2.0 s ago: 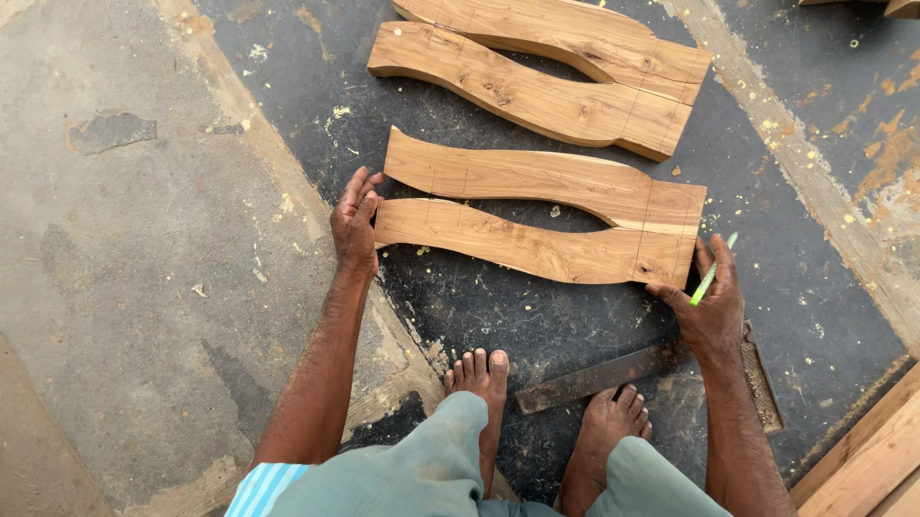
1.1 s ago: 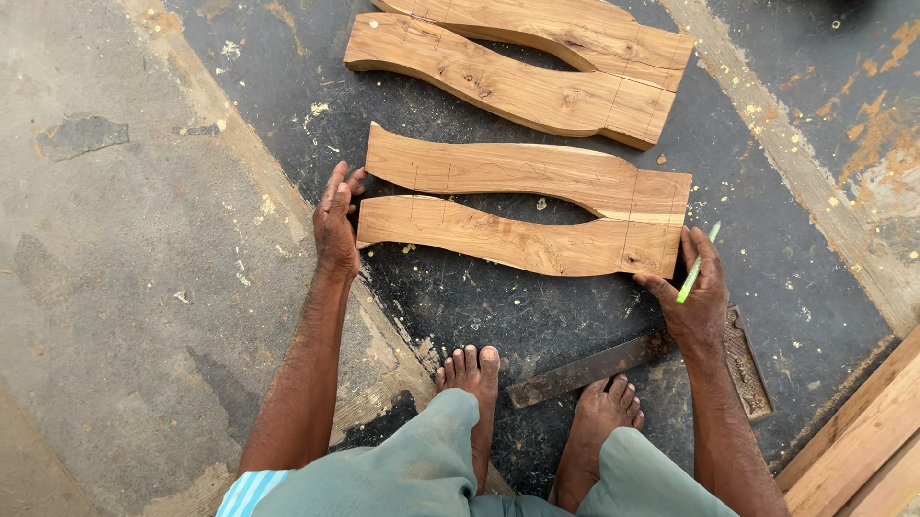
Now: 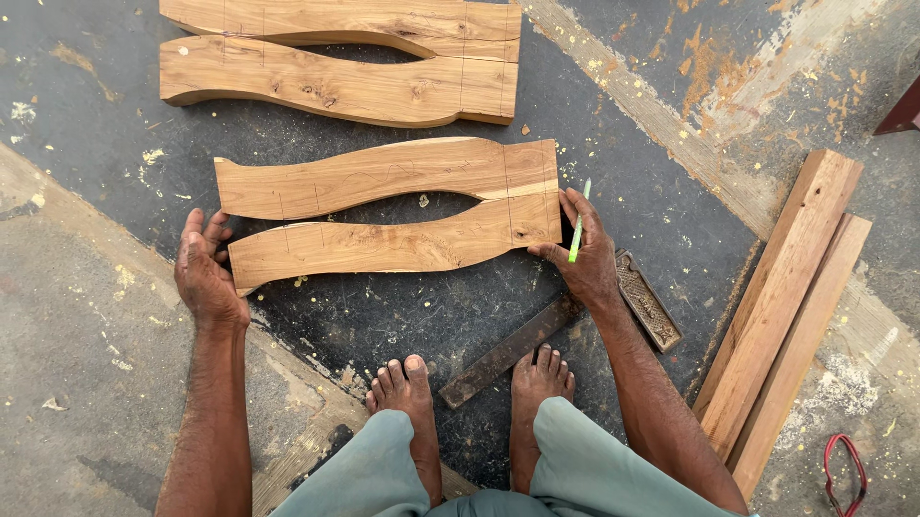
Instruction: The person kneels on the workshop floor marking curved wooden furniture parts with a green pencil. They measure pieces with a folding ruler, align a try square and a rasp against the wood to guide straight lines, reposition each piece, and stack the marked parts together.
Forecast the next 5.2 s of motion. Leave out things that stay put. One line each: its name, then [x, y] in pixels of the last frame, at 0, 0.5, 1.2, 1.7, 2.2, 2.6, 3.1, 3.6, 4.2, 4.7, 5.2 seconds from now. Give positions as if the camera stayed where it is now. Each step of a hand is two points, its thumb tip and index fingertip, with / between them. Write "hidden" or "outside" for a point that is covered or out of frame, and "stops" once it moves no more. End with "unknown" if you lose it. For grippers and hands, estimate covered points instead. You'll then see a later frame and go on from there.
green pencil: [579, 223] [582, 223] [587, 216] [593, 208] [560, 150] [577, 178] [624, 180] [283, 95] [474, 137] [634, 197] [549, 180]
curved pale wooden leg: [394, 247] [395, 247] [411, 241] [403, 238] [406, 245] [404, 251] [361, 238] outside outside [353, 277] [429, 274]
curved wooden leg with dark streak: [388, 169] [388, 169] [388, 169] [394, 161] [395, 164] [395, 170] [379, 119] outside hidden [340, 171] [434, 195]
left hand: [194, 233]/[195, 212] [195, 234]/[196, 212] [309, 233]/[252, 187] [511, 259]/[513, 182] [537, 255]/[543, 162] [541, 263]/[558, 174] [514, 302]/[560, 156] outside outside [558, 338]/[617, 184] [588, 329]/[658, 225]
right hand: [531, 251]/[571, 194] [535, 250]/[574, 191] [538, 246]/[577, 188] [543, 249]/[580, 181] [554, 248]/[541, 139] [561, 264]/[562, 165] [627, 259]/[577, 137] [249, 234]/[261, 138] [422, 190]/[445, 162] [650, 206]/[576, 177] [648, 238]/[619, 213]

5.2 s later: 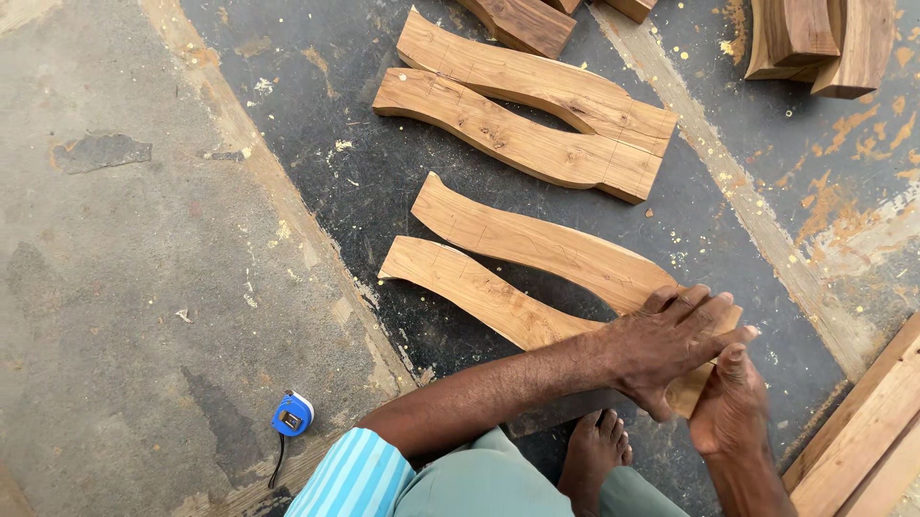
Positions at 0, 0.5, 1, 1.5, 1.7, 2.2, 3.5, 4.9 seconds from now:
green pencil: [688, 269] [628, 247] [558, 259] [598, 287] stops
curved pale wooden leg: [525, 319] [491, 284] [410, 296] [426, 304] [433, 307] [436, 296] stops
curved wooden leg with dark streak: [561, 253] [517, 170] [450, 215] [453, 233] [457, 237] [457, 229] stops
left hand: [662, 416]/[763, 338] [424, 260]/[386, 26] [278, 202]/[301, 181] [316, 208]/[301, 187] [323, 196]/[309, 188] [336, 176]/[324, 178] [318, 182]/[318, 180] [317, 182]/[317, 182]
right hand: [749, 347]/[716, 318] [569, 344]/[615, 216] [515, 303]/[546, 237] [564, 331]/[579, 270] stops

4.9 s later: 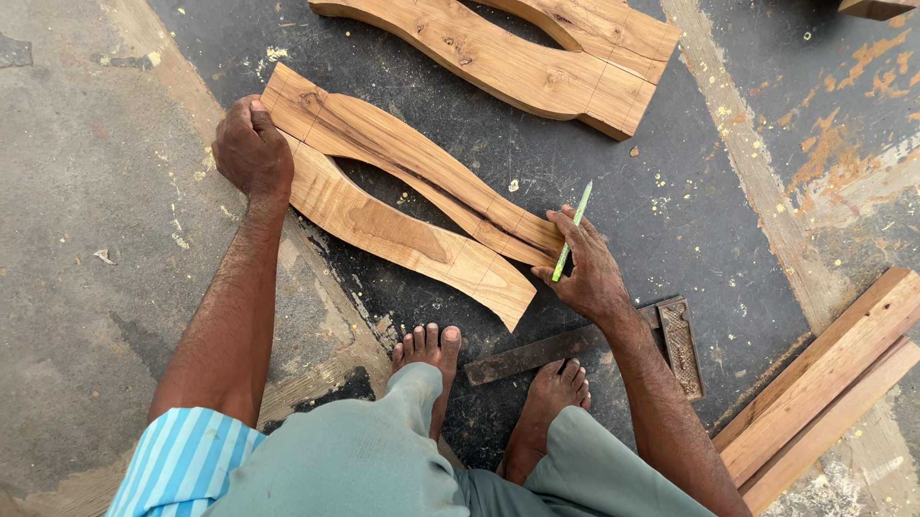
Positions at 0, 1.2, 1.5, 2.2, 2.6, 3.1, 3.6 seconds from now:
green pencil: [571, 233] [572, 233] [573, 233] [573, 233] [635, 261] [554, 375] [553, 373]
right hand: [532, 278]/[553, 215] [532, 277]/[552, 216] [532, 278]/[552, 216] [532, 278]/[552, 216] [586, 267]/[602, 244] [521, 379]/[535, 361] [520, 376]/[534, 359]

